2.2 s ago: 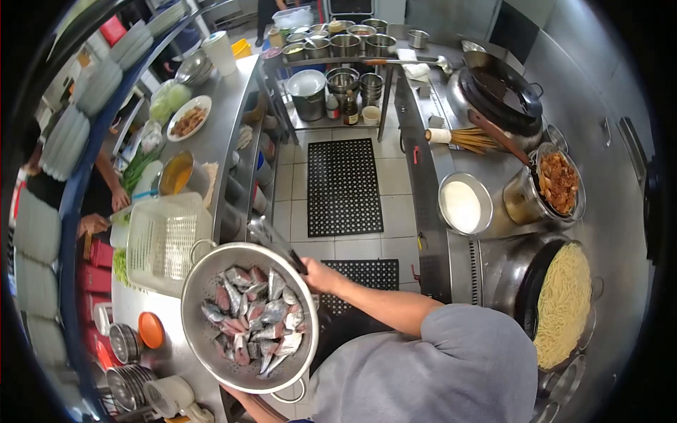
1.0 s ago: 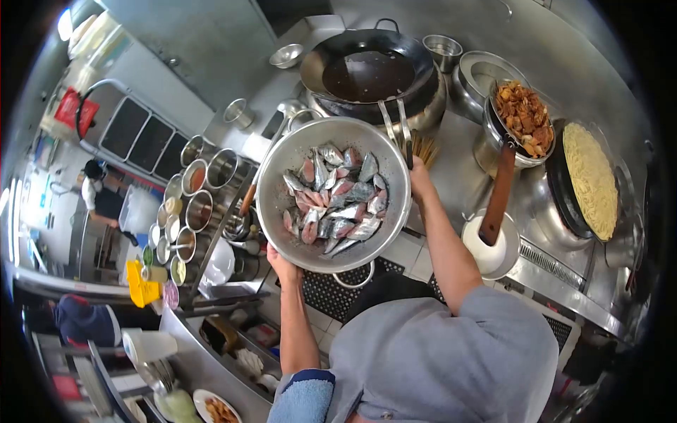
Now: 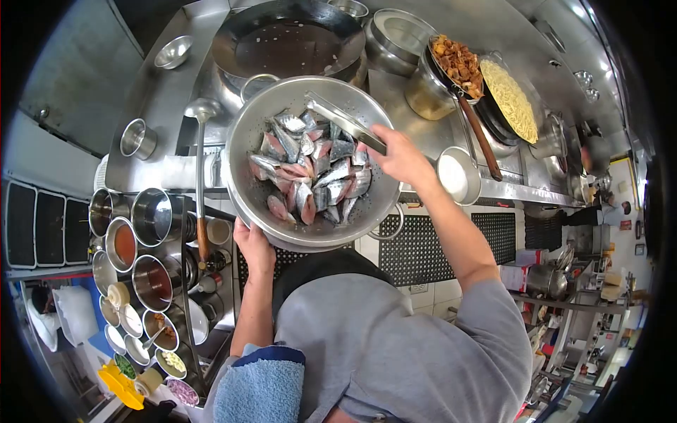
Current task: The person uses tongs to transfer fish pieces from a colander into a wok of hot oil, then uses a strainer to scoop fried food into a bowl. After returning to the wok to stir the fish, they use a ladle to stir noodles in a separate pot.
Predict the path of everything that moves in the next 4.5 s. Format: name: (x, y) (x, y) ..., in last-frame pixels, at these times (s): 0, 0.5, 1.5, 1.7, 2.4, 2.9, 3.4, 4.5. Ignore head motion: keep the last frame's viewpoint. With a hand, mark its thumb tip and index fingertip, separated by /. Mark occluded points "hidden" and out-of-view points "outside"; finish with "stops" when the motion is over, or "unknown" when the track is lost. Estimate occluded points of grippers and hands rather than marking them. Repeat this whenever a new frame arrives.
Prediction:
metal tongs: (345, 123) (320, 129) (361, 154) (359, 145) (364, 134) (349, 31) (336, 38) (288, 55)
raw fish piece: hidden hidden hidden hidden (334, 133) (319, 36) (312, 59) hidden
raw fish piece: (290, 124) (289, 124) (286, 125) (287, 126) (285, 126) (288, 121) (291, 118) (269, 60)
right hand: (368, 151)/(369, 139) (358, 149)/(349, 136) (395, 166)/(393, 147) (399, 157)/(394, 141) (392, 147)/(393, 133) (376, 36)/(373, 25) (365, 37)/(364, 30) (311, 48)/(310, 44)

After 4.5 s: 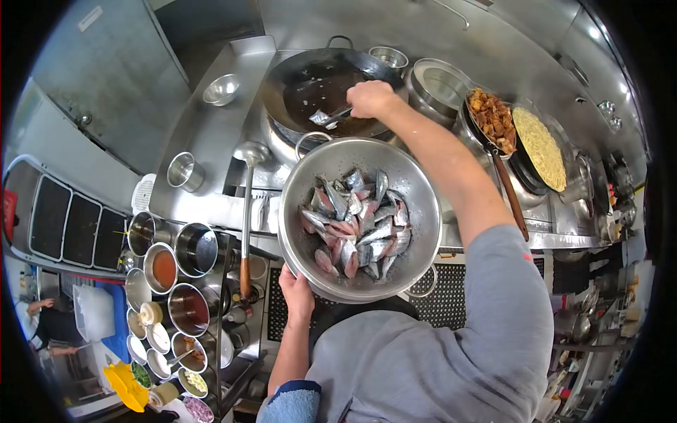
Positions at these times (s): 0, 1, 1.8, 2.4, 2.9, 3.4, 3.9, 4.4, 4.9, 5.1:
metal tongs: (338, 115) (396, 206) (407, 106) (391, 192) (374, 195) (406, 135) (390, 90) (356, 216) (389, 119) (355, 79)
raw fish piece: hidden hidden hidden (353, 204) (354, 205) (369, 166) (378, 101) hidden hidden hidden
raw fish piece: hidden hidden hidden hidden hidden hidden (360, 197) (355, 200) (348, 122) (328, 88)
right hand: (360, 111)/(359, 105) (427, 215)/(423, 197) (433, 112)/(429, 102) (423, 193)/(409, 174) (407, 182)/(399, 179) (450, 134)/(442, 122) (406, 84)/(407, 83) (384, 221)/(377, 202) (419, 133)/(413, 117) (379, 83)/(376, 71)

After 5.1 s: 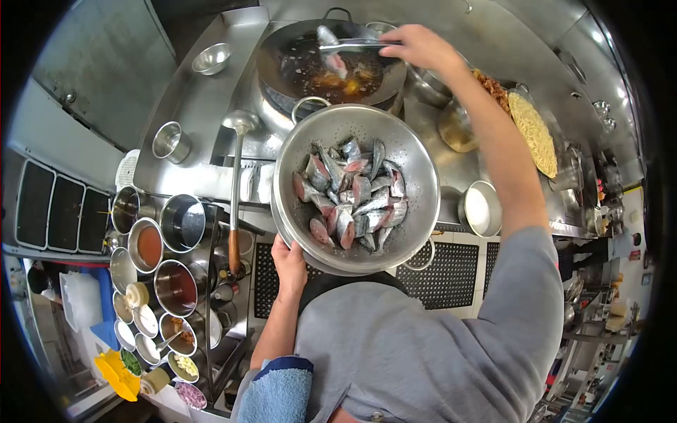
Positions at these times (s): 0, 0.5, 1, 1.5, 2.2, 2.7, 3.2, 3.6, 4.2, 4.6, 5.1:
metal tongs: (360, 44) (342, 42) (392, 143) (366, 53) (397, 158) (408, 111) (321, 53) (380, 56) (396, 96) (384, 57) (403, 91)
raw fish piece: hidden (356, 166) (358, 152) (345, 57) hidden hidden hidden hidden hidden hidden hidden
raw fish tail piece: (378, 157) (378, 157) (376, 163) (378, 153) (375, 158) (378, 109) (310, 58) hidden hidden hidden hidden
raw fish piece: hidden hidden hidden (351, 147) (351, 149) (350, 148) (350, 146) (350, 146) (358, 105) (370, 63) hidden
right hand: (385, 51)/(382, 39) (368, 55)/(370, 45) (425, 147)/(420, 134) (382, 57)/(382, 52) (422, 166)/(431, 161) (443, 121)/(441, 115) (334, 49)/(335, 44) (419, 68)/(426, 65) (429, 106)/(425, 95) (404, 59)/(406, 55) (438, 100)/(439, 93)

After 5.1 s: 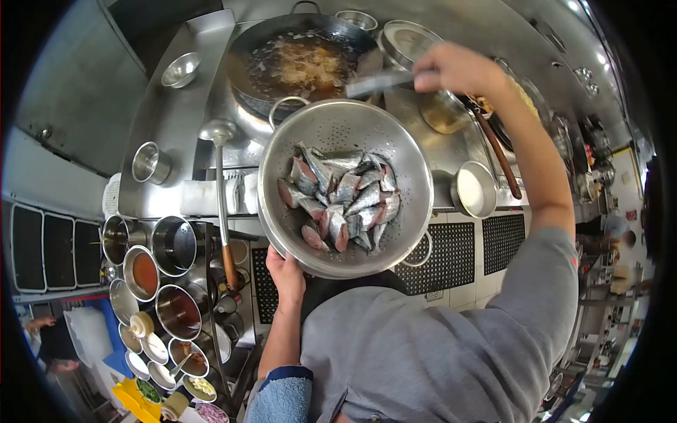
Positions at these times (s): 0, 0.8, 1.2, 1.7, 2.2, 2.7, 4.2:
metal tongs: (383, 81) (370, 36) (287, 68) (345, 161) (344, 54) (290, 27) (381, 24)
raw fish piece: (386, 174) (342, 60) (281, 88) hidden hidden hidden hidden
raw fish tail piece: (318, 169) (317, 170) (318, 169) (317, 169) (312, 58) hidden hidden
right hand: (421, 88)/(422, 79) (405, 41)/(404, 30) (307, 63)/(304, 52) (371, 164)/(373, 153) (378, 59)/(379, 60) (299, 30)/(313, 32) (394, 32)/(404, 33)

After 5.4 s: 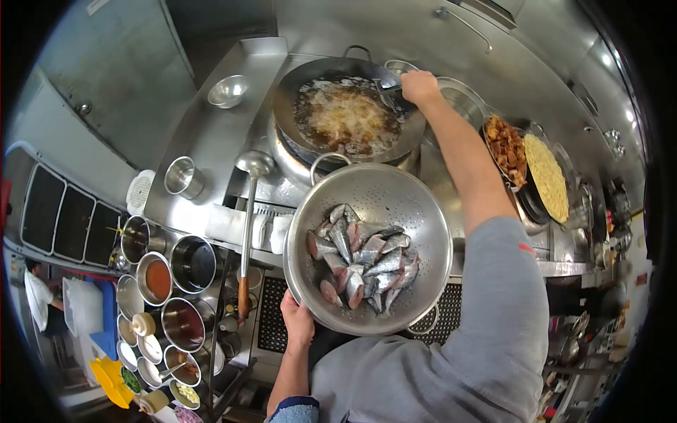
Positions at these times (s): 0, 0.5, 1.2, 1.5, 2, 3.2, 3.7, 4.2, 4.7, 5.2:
metal tongs: (391, 87) (437, 160) (429, 171) (358, 129) (373, 93) (412, 211) (409, 231) (428, 178) (415, 101) (388, 221)
raw fish piece: hidden (371, 251) (397, 173) (334, 133) hidden hidden hidden hidden hidden hidden
raw fish piece: hidden hidden hidden hidden hidden hidden (408, 236) (391, 174) hidden hidden
right hand: (408, 87)/(408, 83) (475, 183)/(476, 164) (461, 188)/(459, 167) (384, 134)/(388, 122) (402, 110)/(411, 100) (437, 224)/(442, 209) (426, 247)/(436, 239) (463, 191)/(461, 175) (434, 111)/(445, 110) (414, 233)/(423, 222)

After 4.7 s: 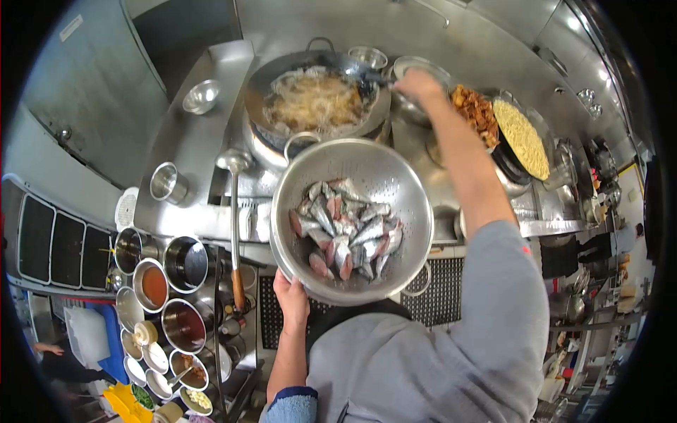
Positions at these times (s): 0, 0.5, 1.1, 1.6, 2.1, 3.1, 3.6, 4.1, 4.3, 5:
metal tongs: (377, 78) (365, 190) (368, 187) (378, 146) (284, 93) (352, 186) (352, 183) (400, 127) (398, 80) (376, 78)
raw fish tail piece: (349, 190) (355, 191) (347, 189) (346, 146) (275, 100) hidden hidden hidden hidden hidden
raw fish piece: hidden hidden hidden hidden hidden (341, 191) (337, 189) (350, 133) (353, 84) hidden
right hand: (396, 85)/(407, 83) (392, 198)/(398, 186) (395, 195)/(398, 184) (411, 152)/(409, 136) (296, 93)/(299, 88) (377, 194)/(379, 183) (377, 185)/(376, 173) (428, 141)/(426, 131) (424, 94)/(424, 89) (387, 75)/(398, 75)

